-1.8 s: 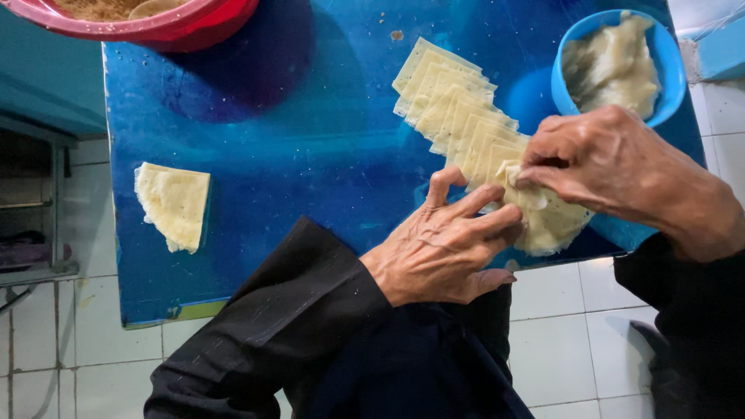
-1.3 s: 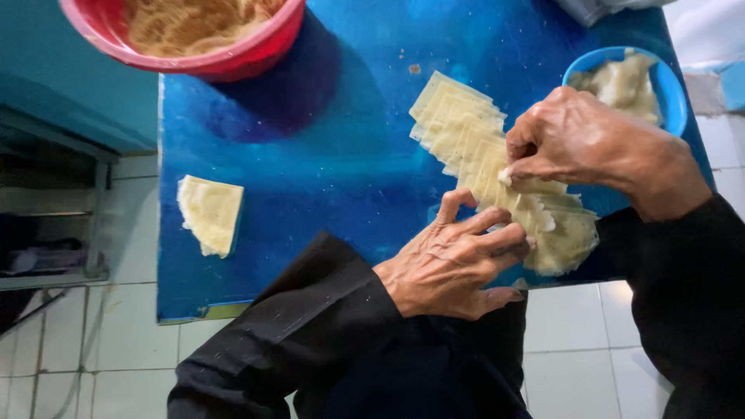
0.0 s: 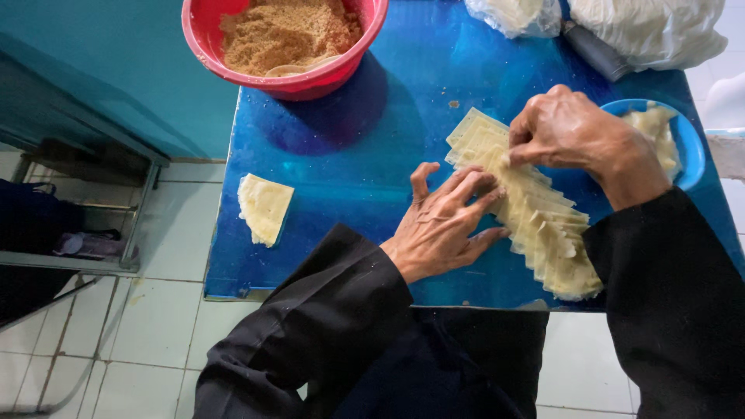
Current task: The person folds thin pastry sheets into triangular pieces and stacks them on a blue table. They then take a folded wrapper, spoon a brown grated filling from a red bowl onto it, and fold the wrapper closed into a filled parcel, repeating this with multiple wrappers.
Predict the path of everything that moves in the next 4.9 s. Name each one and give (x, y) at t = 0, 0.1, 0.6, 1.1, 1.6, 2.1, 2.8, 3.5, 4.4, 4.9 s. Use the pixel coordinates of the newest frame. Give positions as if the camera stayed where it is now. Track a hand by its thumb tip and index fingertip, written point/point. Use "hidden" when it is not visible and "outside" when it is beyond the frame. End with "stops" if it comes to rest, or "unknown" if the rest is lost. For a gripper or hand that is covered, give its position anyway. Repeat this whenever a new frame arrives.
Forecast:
left hand: (501, 234)/(500, 194) (501, 234)/(500, 194) (505, 232)/(503, 196) (503, 236)/(501, 196) (505, 234)/(502, 195) (507, 236)/(504, 193) (503, 222)/(478, 161) (506, 220)/(480, 160) stops
right hand: (511, 153)/(519, 146) (513, 137)/(521, 131) (519, 164)/(517, 153) (497, 150)/(507, 134) (507, 126)/(502, 121) (509, 169)/(506, 148) (480, 140)/(500, 85) (502, 147)/(516, 90) (506, 126)/(533, 69) (510, 126)/(534, 78)

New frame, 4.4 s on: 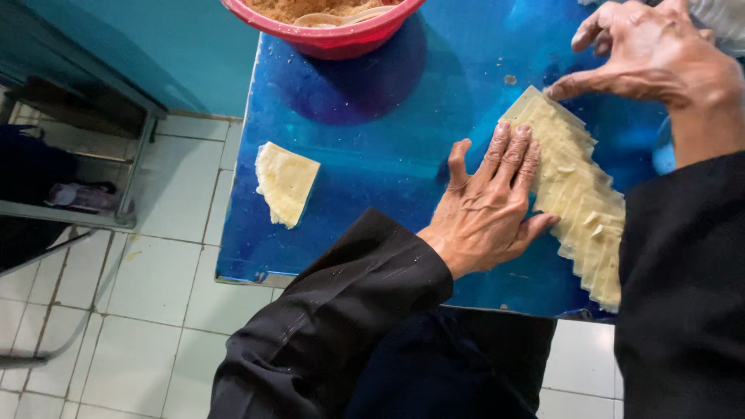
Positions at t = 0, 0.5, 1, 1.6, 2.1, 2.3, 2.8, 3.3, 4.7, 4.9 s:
small blue bowl of paste: (665, 149) (665, 149) (665, 149) (729, 147) (693, 102) stops
left hand: (549, 216)/(529, 143) (551, 217)/(530, 144) (549, 216)/(529, 145) (544, 217)/(549, 146) (539, 216)/(558, 148) (553, 279)/(597, 240) (549, 321)/(586, 273) (549, 323)/(586, 269) (547, 325)/(583, 273) (542, 323)/(579, 272)
right hand: (549, 107)/(588, 44) (557, 108)/(593, 54) (568, 160)/(589, 93) (674, 204)/(710, 157) outside (652, 248)/(677, 200) (576, 239)/(621, 179) (608, 208)/(660, 177) (623, 237)/(667, 206) (620, 266)/(658, 224)

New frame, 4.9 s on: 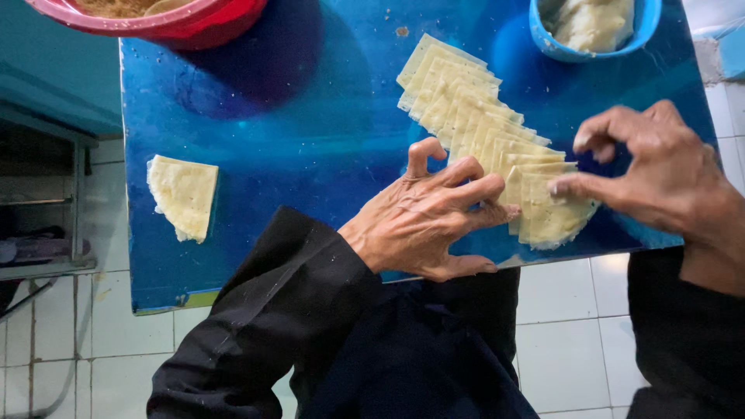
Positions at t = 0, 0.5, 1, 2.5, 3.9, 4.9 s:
left hand: (486, 271)/(511, 213) (495, 275)/(530, 216) (495, 271)/(528, 215) (504, 276)/(528, 220) (491, 264)/(517, 194) (492, 262)/(524, 182)
right hand: (558, 196)/(585, 146) (541, 163)/(574, 119) (513, 150)/(546, 104) (457, 38)/outside (579, 244)/(597, 217) (662, 61)/(637, 59)

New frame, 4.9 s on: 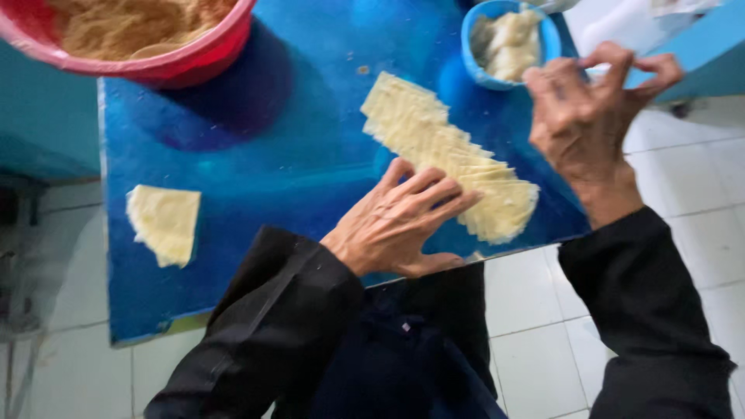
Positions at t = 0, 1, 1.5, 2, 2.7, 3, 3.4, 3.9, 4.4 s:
red bowl of brown filling: (128, 28) (128, 28) (128, 28) (128, 28) (128, 28) (128, 28) (88, 12) (129, 71) (110, 76)
white plastic spoon: (161, 49) (161, 49) (161, 49) (161, 49) (161, 49) (161, 49) (161, 49) (161, 49) (223, 120)
folded pastry wrapper: (508, 209) (498, 205) (542, 139) (346, 147) (327, 215) stops
left hand: (456, 265)/(473, 192) (461, 286)/(479, 233) (451, 286)/(478, 235) (344, 222)/(322, 160) (331, 223)/(328, 217) (332, 219)/(314, 197) (326, 211)/(289, 168) (319, 205)/(265, 165) (314, 202)/(247, 150)
right hand: (565, 91)/(548, 90) (514, 217)/(521, 208) (561, 131)/(564, 134) (391, 150)/(392, 147) (356, 156)/(345, 144) (209, 54)/outside (270, 102)/(214, 64) (330, 94)/(334, 76) (330, 107)/(337, 86)

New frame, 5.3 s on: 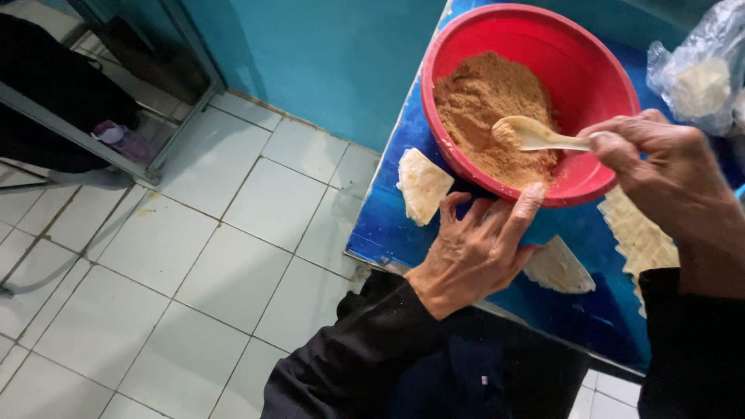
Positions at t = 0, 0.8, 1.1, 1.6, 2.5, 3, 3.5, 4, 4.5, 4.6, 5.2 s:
red bowl of brown filling: (530, 105) (554, 153) (538, 157) stops
white plastic spoon: (545, 139) (610, 283) (610, 282) (603, 284) (601, 289) (637, 153) (514, 146) stops
left hand: (532, 248)/(536, 190) (535, 256)/(529, 196) (526, 228)/(506, 165) (507, 280)/(503, 255) (518, 276)/(511, 278) (514, 275)/(509, 269) (518, 275)/(517, 273) (534, 275)/(537, 267) (524, 277)/(534, 272) (526, 281)/(528, 276) (532, 283)/(535, 275)
right hand: (603, 144)/(591, 142) (623, 291)/(623, 287) (621, 294)/(621, 284) (623, 306)/(614, 292) (655, 332)/(642, 314) (650, 217)/(648, 195) (598, 261)/(603, 248) (567, 291)/(580, 291) (558, 291)/(568, 276) (555, 294)/(568, 278) (549, 306)/(557, 287)

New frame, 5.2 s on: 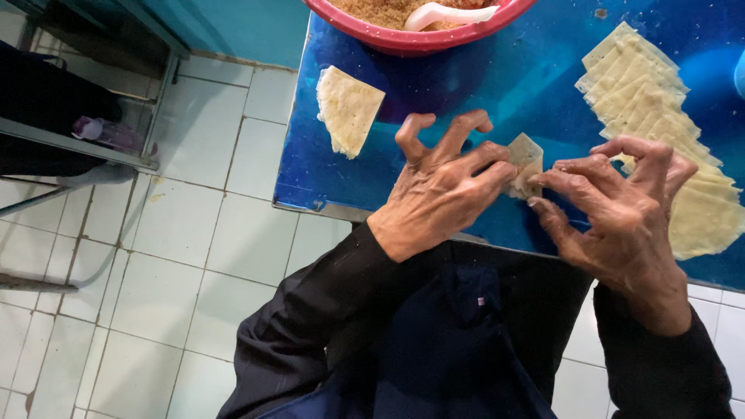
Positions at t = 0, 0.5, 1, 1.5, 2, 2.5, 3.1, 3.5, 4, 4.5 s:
folded pastry wrapper: (525, 166) (526, 161) (528, 158) (527, 154) (532, 155) (527, 154) (530, 142) (520, 118) (475, 123) (428, 128)
left hand: (506, 186)/(506, 176) (512, 179)/(505, 173) (504, 161)/(517, 153) (506, 165)/(516, 157) (511, 159)/(517, 149) (513, 153)/(519, 141) (505, 155)/(516, 130) (472, 128)/(510, 81) (504, 130)/(491, 95) (597, 274)/(636, 239)
right hand: (538, 207)/(543, 184) (533, 196)/(540, 181) (548, 172)/(547, 158) (539, 181)/(544, 162) (537, 166)/(545, 153) (544, 160)/(549, 155) (562, 156)/(554, 139) (557, 136)/(556, 110) (545, 165)/(545, 129) (693, 267)/(704, 256)

